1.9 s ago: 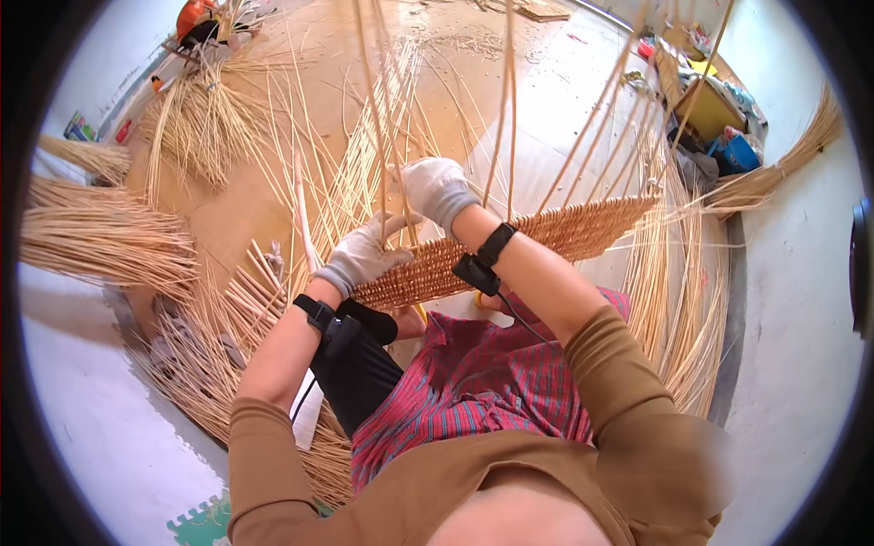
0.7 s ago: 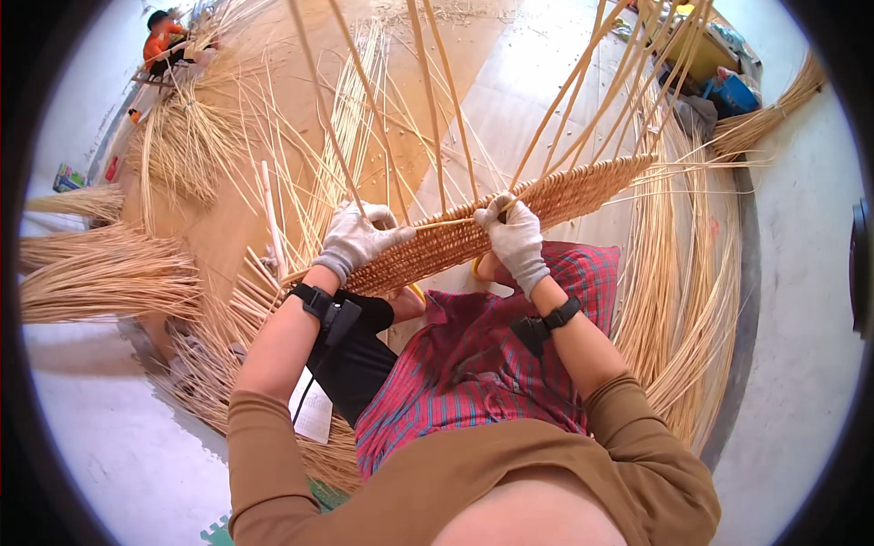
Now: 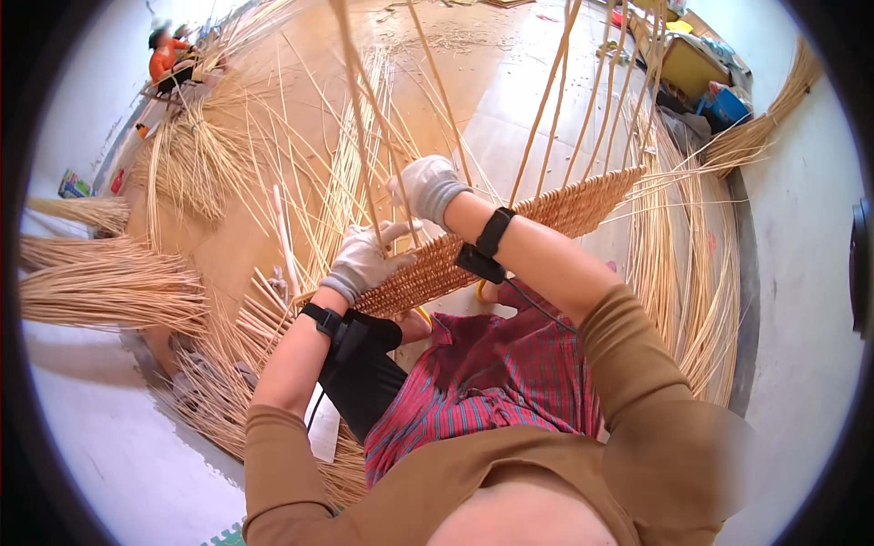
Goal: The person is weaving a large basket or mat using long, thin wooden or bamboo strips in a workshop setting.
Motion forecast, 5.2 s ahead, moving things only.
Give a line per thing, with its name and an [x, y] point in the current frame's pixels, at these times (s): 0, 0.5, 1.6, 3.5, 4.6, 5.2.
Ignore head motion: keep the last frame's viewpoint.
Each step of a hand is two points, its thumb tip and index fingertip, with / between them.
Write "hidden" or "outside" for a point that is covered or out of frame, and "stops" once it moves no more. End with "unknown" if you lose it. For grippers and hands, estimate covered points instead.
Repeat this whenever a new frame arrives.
woven wicker panel with long stakes: [453, 257] [471, 251] [478, 253] [484, 249] [479, 250] [500, 242]
left hand: [412, 261]/[410, 228] [405, 259]/[406, 229] [443, 250]/[425, 245] [453, 248]/[432, 235] [451, 245]/[450, 202] [441, 248]/[441, 217]
right hand: [408, 199]/[411, 189] [475, 177]/[486, 173] [505, 232]/[514, 235] [529, 215]/[537, 215] [443, 177]/[440, 167] [729, 139]/[730, 133]

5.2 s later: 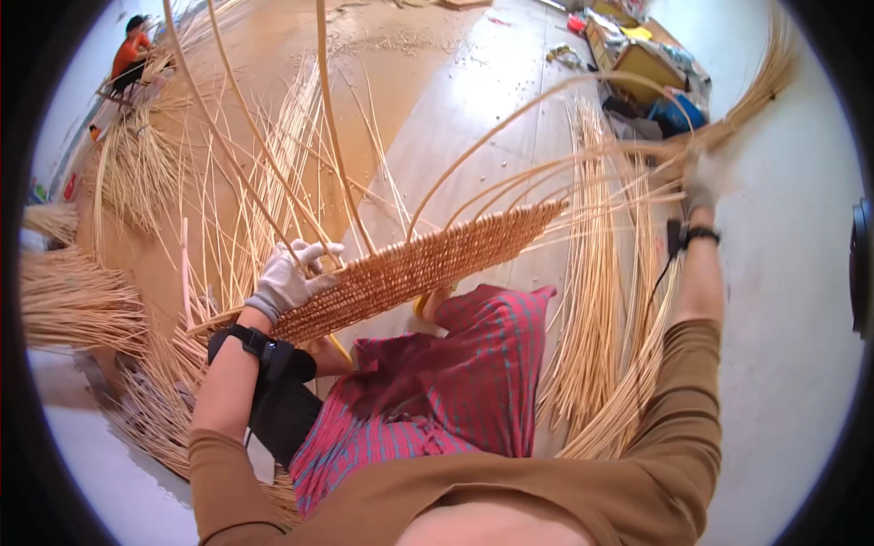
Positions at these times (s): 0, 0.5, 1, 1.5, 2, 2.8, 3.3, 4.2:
woven wicker panel with long stakes: [399, 273] [405, 268] [363, 284] [384, 280] [394, 277] [385, 278] [379, 287] [404, 277]
left hand: [336, 282]/[335, 247] [335, 280]/[330, 244] [338, 275]/[329, 242] [338, 279]/[336, 247] [373, 262]/[354, 254] [369, 264]/[366, 227] [363, 266]/[355, 240] [388, 260]/[371, 237]
right hand: [680, 150]/[682, 143] [569, 172]/[568, 147] [246, 189]/[265, 143] [439, 245]/[445, 249] [434, 244]/[443, 245] [370, 195]/[369, 178] [309, 209]/[329, 156] [457, 236]/[466, 236]

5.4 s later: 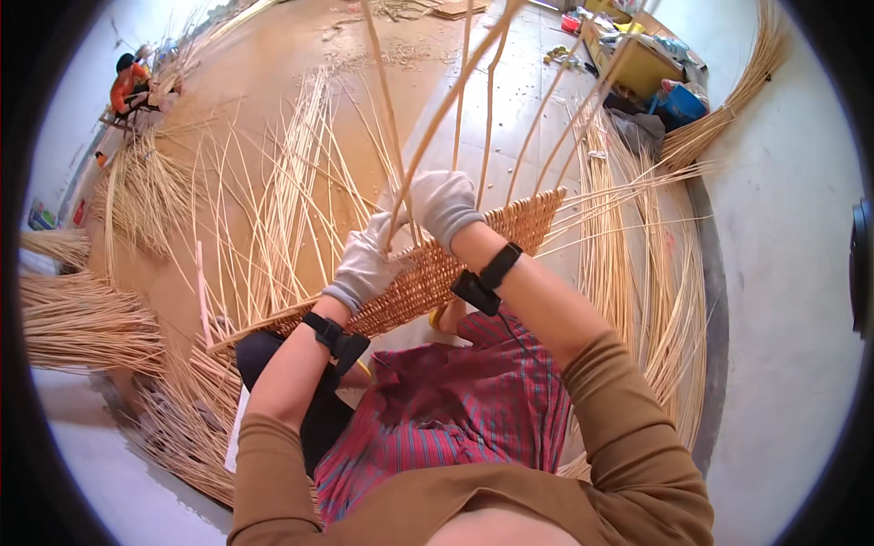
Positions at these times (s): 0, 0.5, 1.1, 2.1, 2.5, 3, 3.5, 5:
left hand: [416, 259]/[401, 224] [405, 268]/[402, 237] [429, 249]/[405, 241] [426, 248]/[417, 212] [421, 253]/[420, 229] [423, 256]/[415, 240] [420, 251]/[410, 236] [428, 252]/[420, 238]
right hand: [418, 200]/[424, 191] [461, 184]/[473, 175] [488, 229]/[496, 230] [439, 171]/[442, 174] [432, 201]/[436, 194] [465, 199]/[474, 208] [426, 172]/[429, 153] [444, 250]/[454, 249]

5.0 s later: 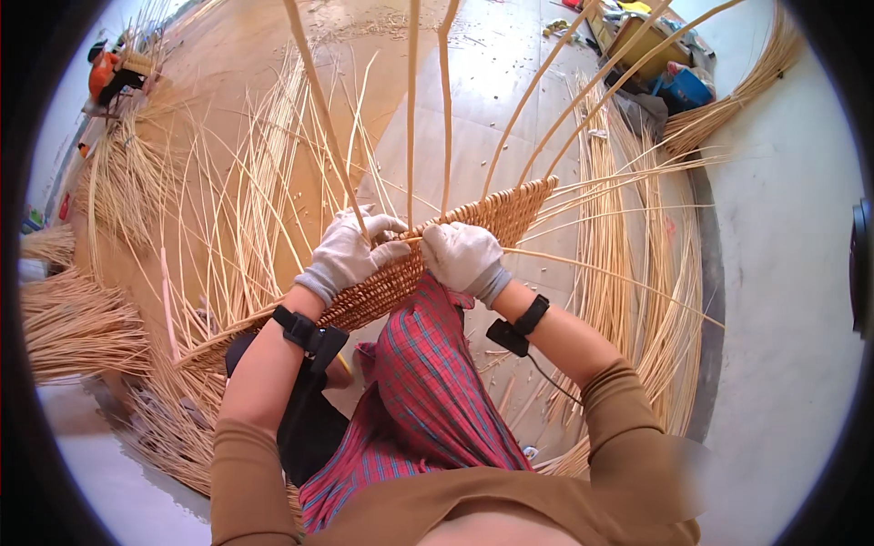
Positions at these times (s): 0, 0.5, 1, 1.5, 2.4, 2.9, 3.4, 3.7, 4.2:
woven wicker panel with long stakes: [393, 277] [389, 278] [389, 283] [378, 280] [383, 284] [414, 269] stops
left hand: [406, 248]/[398, 231] [410, 243]/[401, 227] [407, 241]/[403, 219] [414, 243]/[408, 206] [407, 256]/[403, 224] [399, 255]/[403, 223] [440, 233]/[416, 220] [442, 225]/[413, 225] [437, 236]/[437, 190]
right hand: [425, 246]/[437, 244] [426, 244]/[430, 241] [443, 239]/[431, 228] [487, 205]/[490, 203] [379, 124]/[396, 94] [513, 202]/[517, 207] [505, 211]/[517, 215] [473, 295]/[468, 292] [433, 162]/[437, 153]

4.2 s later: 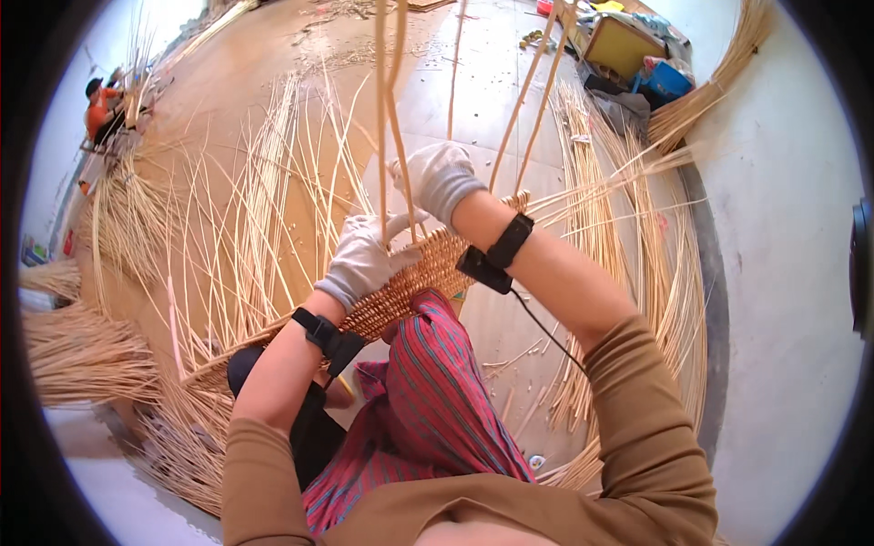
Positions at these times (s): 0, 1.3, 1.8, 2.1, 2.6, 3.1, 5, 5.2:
woven wicker panel with long stakes: [403, 284] [410, 281] [420, 275] [414, 278] [411, 279] [418, 276] [448, 264] [450, 259]
left hand: [418, 254]/[415, 211] [428, 250]/[399, 239] [443, 244]/[413, 244] [440, 241]/[419, 231] [433, 244]/[430, 197] [430, 252]/[425, 226] [460, 231]/[457, 208] [458, 232]/[461, 204]
right hand: [410, 185]/[413, 176] [481, 225]/[494, 224] [483, 229]/[497, 229] [488, 253]/[477, 249] [430, 193]/[432, 176] [428, 170]/[436, 107] [500, 171]/[490, 148] [471, 162]/[471, 152]

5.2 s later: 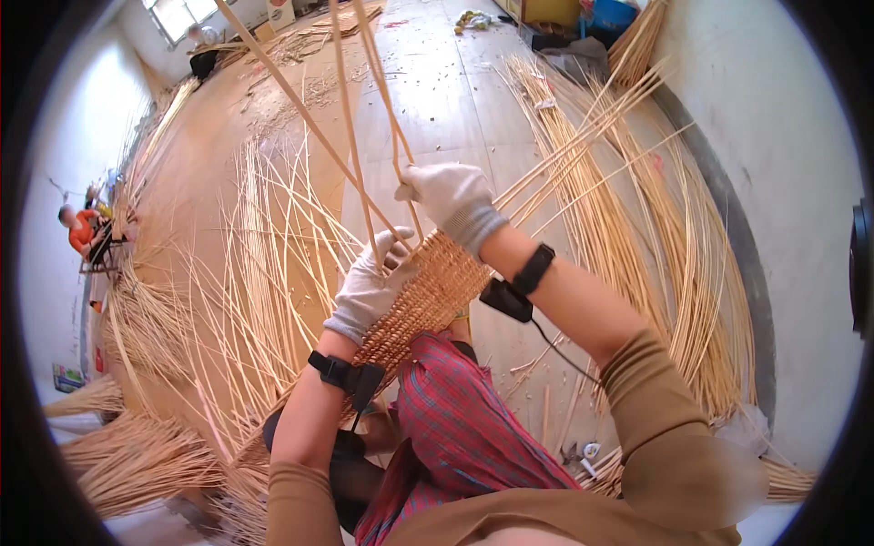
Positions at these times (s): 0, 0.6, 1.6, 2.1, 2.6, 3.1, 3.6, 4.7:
woven wicker panel with long stakes: [417, 300] [412, 316] [412, 311] [420, 314] [417, 314] [422, 309] [411, 324] [339, 373]
left hand: [416, 270]/[410, 239] [419, 275]/[417, 240] [422, 293]/[421, 256] [441, 272]/[436, 253] [439, 265]/[434, 251] [443, 266]/[432, 234] [443, 274]/[438, 241] [463, 253]/[451, 246]
right hand: [403, 193]/[402, 182] [391, 209]/[380, 176] [464, 234]/[472, 230] [460, 257]/[465, 246] [453, 256]/[464, 247] [410, 194]/[415, 195] [370, 234]/[360, 201] [490, 251]/[484, 257]

